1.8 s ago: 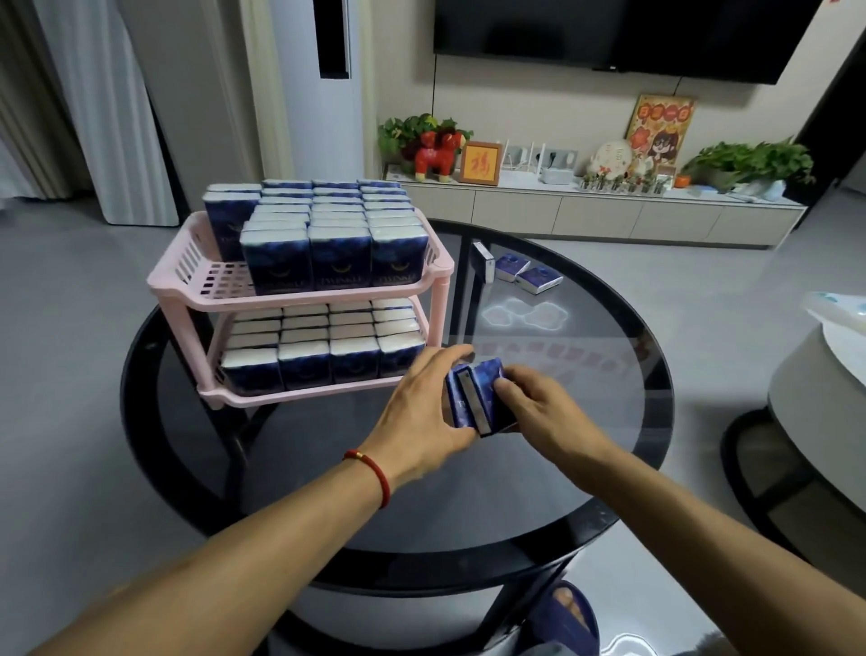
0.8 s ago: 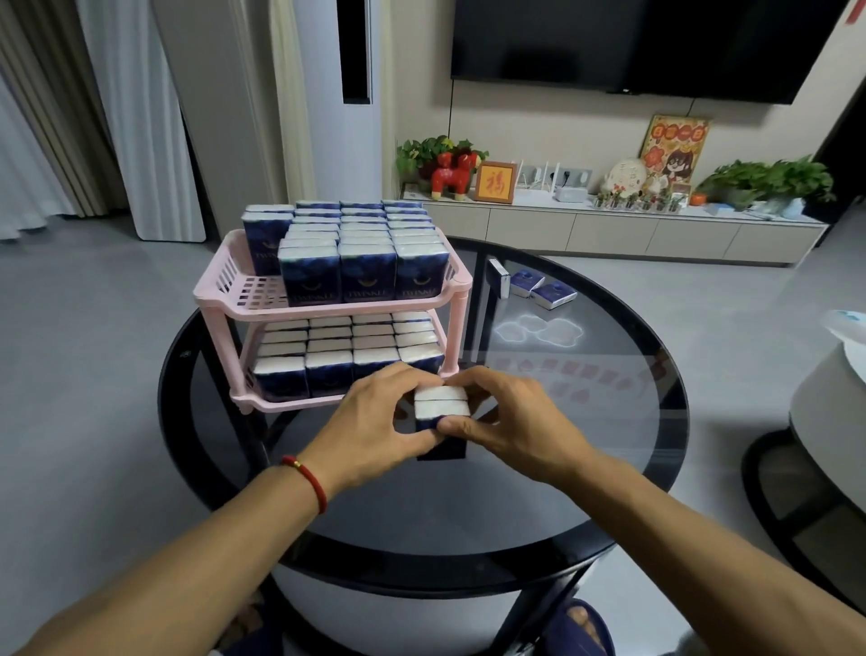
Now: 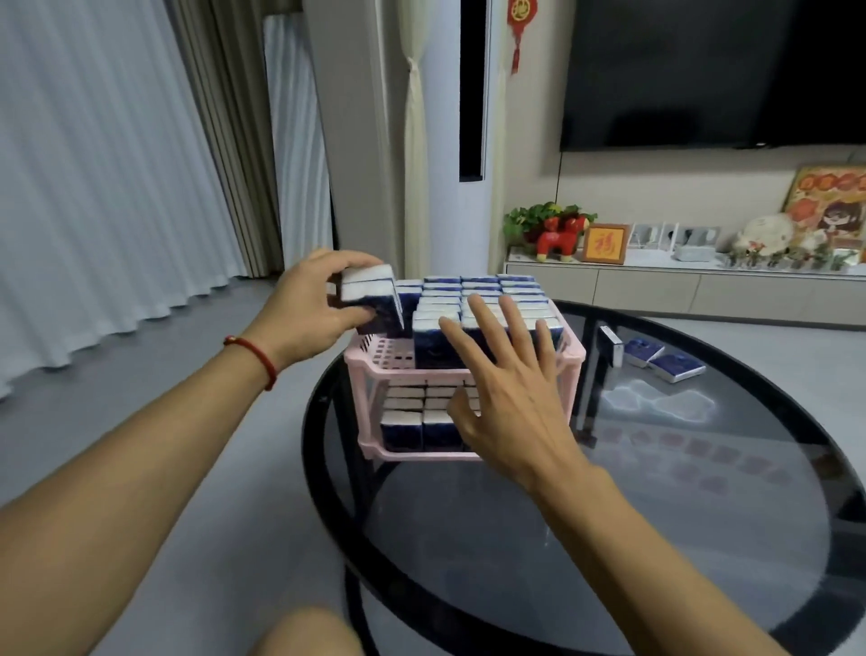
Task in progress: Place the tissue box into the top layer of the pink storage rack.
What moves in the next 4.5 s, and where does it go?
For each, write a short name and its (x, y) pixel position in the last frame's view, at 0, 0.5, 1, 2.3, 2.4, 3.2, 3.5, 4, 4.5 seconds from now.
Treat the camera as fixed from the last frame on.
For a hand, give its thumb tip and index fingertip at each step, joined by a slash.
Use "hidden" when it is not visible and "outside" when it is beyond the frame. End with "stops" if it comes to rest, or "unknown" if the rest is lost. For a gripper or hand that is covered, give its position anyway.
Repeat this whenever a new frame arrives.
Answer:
pair of blue tissue packs: (372, 298) (400, 319) stops
blue tissue pack: (677, 365) (677, 365) (677, 365) (677, 365) (677, 365) (678, 418) (637, 454) (639, 457) (627, 480)
blue tissue pack: (641, 352) (641, 352) (641, 352) (641, 352) (641, 352) (641, 352) (641, 352) (654, 360) (719, 450)
left hand: (370, 318)/(384, 266) (396, 323)/(406, 279) (404, 337)/(414, 288) (589, 484)/(619, 466) (621, 484)/(641, 465) (649, 456)/(625, 401) (629, 446)/(622, 395) (629, 445)/(644, 415) (617, 466)/(628, 439)
right hand: (458, 396)/(448, 316) (465, 395)/(453, 321) (464, 394)/(452, 320) (635, 433)/(641, 404) (655, 456)/(668, 424) (675, 426)/(683, 420) (676, 436)/(663, 429) (650, 379)/(651, 370) (706, 463)/(730, 480)

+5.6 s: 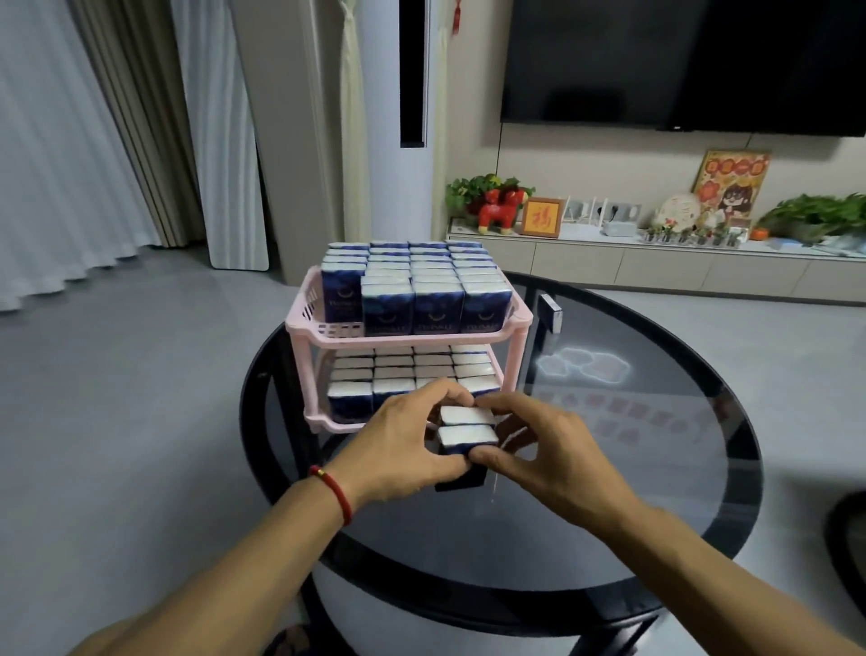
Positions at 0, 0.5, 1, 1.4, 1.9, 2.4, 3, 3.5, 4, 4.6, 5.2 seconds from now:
blue tissue pack: (465, 418) (304, 252) (342, 269) (343, 276) (343, 276) (343, 276) (343, 276) (343, 276) (343, 276) (343, 276) hidden
blue tissue pack: (467, 449) (304, 291) (340, 303) (340, 306) (341, 306) (338, 305) (338, 305) (338, 305) (338, 305) (338, 305) hidden
blue tissue pack: (549, 312) (549, 312) (549, 312) (549, 312) (549, 312) (549, 312) (549, 312) (549, 312) (583, 332) (476, 403) (327, 296)
left hand: (472, 460)/(476, 407) (306, 310)/(320, 241) (339, 306)/(349, 252) (342, 317)/(348, 254) (345, 313)/(355, 256) (343, 325)/(352, 244) (523, 454)/(557, 428) (548, 447)/(552, 437) (540, 443)/(550, 437) (458, 404)/(472, 367) (314, 296)/(326, 258)
right hand: (471, 454)/(473, 403) (443, 405)/(429, 377) (452, 397)/(434, 368) (387, 339)/(383, 275) (389, 343)/(383, 275) (466, 360)/(435, 308) (571, 402)/(576, 375) (536, 336)/(538, 307) (599, 341)/(599, 321) (524, 438)/(502, 407) (425, 351)/(417, 276)

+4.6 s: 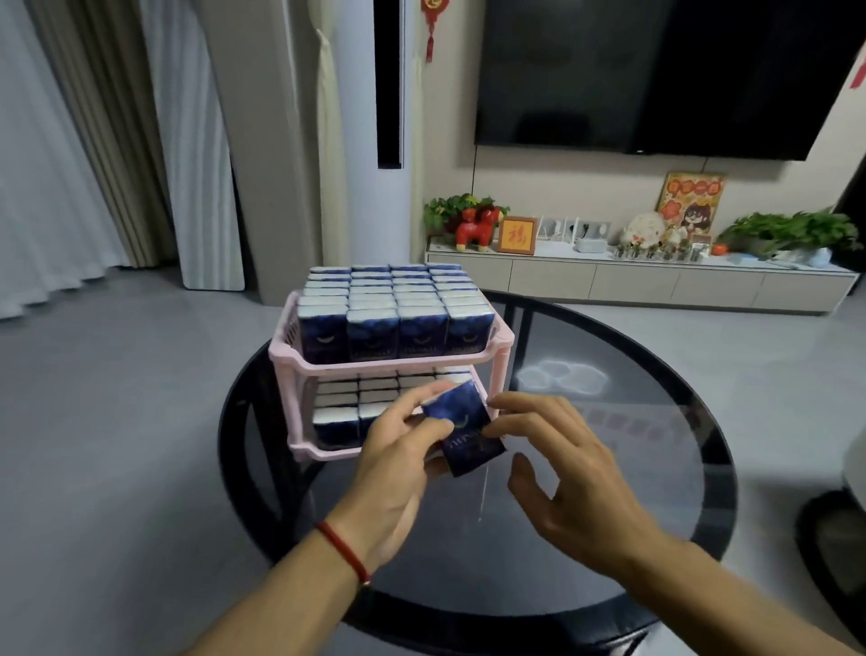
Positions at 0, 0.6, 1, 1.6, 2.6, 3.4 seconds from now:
blue tissue pack: (463, 426) (312, 323) (325, 333) stops
left hand: (445, 427)/(458, 389) (299, 324)/(311, 286) (313, 333)/(328, 296) (347, 276)/(344, 249) (362, 282)/(367, 280) (301, 281)/(333, 280)
right hand: (511, 460)/(489, 430) (411, 374)/(401, 301) (421, 371)/(406, 305) (422, 286)/(420, 256) (415, 277)/(408, 269) (466, 273)/(439, 273)

